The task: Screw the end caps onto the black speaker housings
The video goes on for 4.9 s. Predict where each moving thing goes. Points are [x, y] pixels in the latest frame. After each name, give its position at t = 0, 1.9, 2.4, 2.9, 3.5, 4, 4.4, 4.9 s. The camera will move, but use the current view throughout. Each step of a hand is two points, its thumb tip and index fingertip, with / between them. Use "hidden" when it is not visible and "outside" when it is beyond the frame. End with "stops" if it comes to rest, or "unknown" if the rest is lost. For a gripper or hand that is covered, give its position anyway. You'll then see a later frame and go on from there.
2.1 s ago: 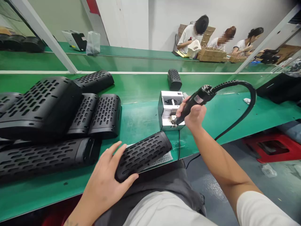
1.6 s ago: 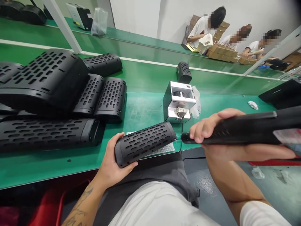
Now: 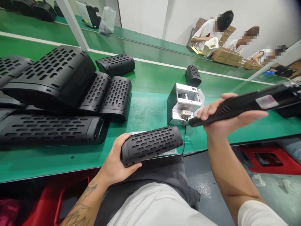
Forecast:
black electric screwdriver: [242, 105] hidden [219, 173] [200, 156] [187, 149] [212, 111] [222, 96] [225, 104]
left hand: [139, 159]/[129, 135] [155, 178]/[162, 180] [136, 161]/[126, 132] [136, 161]/[128, 134] [137, 162]/[131, 135] [136, 161]/[129, 134] [134, 157]/[127, 134] [136, 157]/[128, 133]

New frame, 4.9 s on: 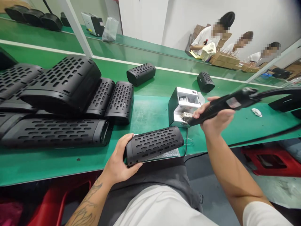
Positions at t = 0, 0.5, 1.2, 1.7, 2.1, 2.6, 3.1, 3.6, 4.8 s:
black electric screwdriver: [223, 106] hidden [146, 161] [150, 173] [215, 141] [242, 128] [254, 106] [218, 100] hidden
black slotted speaker housing: [154, 145] [145, 150] [132, 154] [132, 153] [154, 78] [175, 70] [180, 78] stops
black slotted speaker housing: [141, 74] [141, 74] [141, 74] [141, 74] [141, 74] [141, 74] [155, 72] [146, 101] [152, 144]
left hand: [139, 159]/[132, 135] [141, 161]/[134, 135] [143, 162]/[136, 135] [143, 166]/[136, 136] [139, 108]/[115, 93] [171, 81]/[164, 76] [156, 72]/[150, 69] [142, 118]/[136, 85] [140, 156]/[128, 130]

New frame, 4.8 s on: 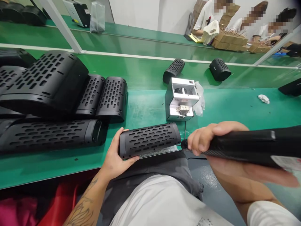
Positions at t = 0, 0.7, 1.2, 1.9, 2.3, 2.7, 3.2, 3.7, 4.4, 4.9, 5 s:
black electric screwdriver: hidden [228, 141] [223, 111] [218, 96] [219, 151] [184, 142] [184, 153] [228, 110] [226, 112] [141, 162] [108, 181]
left hand: [137, 153]/[123, 128] [138, 154]/[124, 129] [140, 155]/[125, 132] [139, 154]/[123, 133] [140, 154]/[123, 133] [142, 156]/[125, 133] [143, 156]/[126, 132] [142, 155]/[124, 133] [143, 155]/[125, 133] [147, 156]/[126, 133] [147, 156]/[126, 132]

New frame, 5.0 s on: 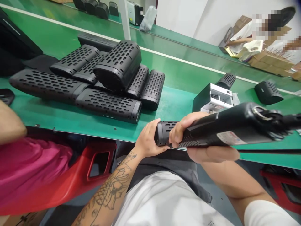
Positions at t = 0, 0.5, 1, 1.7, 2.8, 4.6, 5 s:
black electric screwdriver: [226, 129] [218, 136] [243, 118] [262, 105] [280, 127] hidden [270, 132]
black slotted speaker housing: [167, 133] [167, 134] [179, 139] [178, 146] [172, 127] [176, 131] [176, 130]
left hand: [170, 146]/[160, 119] [171, 147]/[161, 119] [172, 154]/[158, 132] [175, 140]/[191, 159] [175, 139]/[178, 123] [164, 141]/[161, 116] [165, 141]/[161, 116]
right hand: [244, 159]/[186, 127] [224, 161]/[180, 134] unknown

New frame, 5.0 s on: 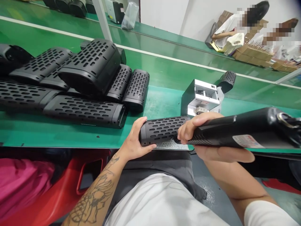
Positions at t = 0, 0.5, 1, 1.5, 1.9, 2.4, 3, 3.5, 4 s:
black electric screwdriver: [238, 131] [227, 130] [233, 107] [235, 97] [242, 103] [239, 99] [256, 142] [186, 133] [175, 144]
black slotted speaker housing: [164, 131] [165, 131] [164, 132] [167, 132] [168, 132] [167, 132] [167, 132] [155, 134] [155, 135]
left hand: [154, 144]/[146, 118] [154, 145]/[145, 117] [154, 145]/[146, 118] [154, 145]/[147, 121] [154, 144]/[147, 121] [154, 144]/[147, 120] [157, 147]/[148, 120] [159, 149]/[149, 120] [160, 148]/[151, 118]
right hand: [254, 160]/[195, 125] [234, 158]/[191, 133] unknown

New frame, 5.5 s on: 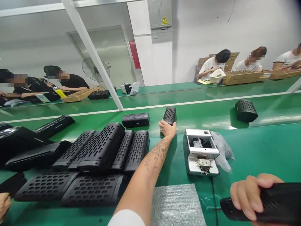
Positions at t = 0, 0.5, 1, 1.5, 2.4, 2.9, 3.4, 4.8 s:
black electric screwdriver: hidden hidden [298, 182] [225, 161] outside outside outside outside
black slotted speaker housing: [169, 117] [176, 122] stops
black slotted speaker housing: [135, 120] [139, 119] [139, 102] [170, 201] [169, 206] [169, 206] [170, 206] [172, 208]
left hand: [179, 120]/[174, 117] [149, 116]/[146, 112] [149, 118]/[137, 99] [173, 222]/[164, 197] outside/[143, 189] outside/[143, 191] outside/[143, 190] outside/[148, 192]

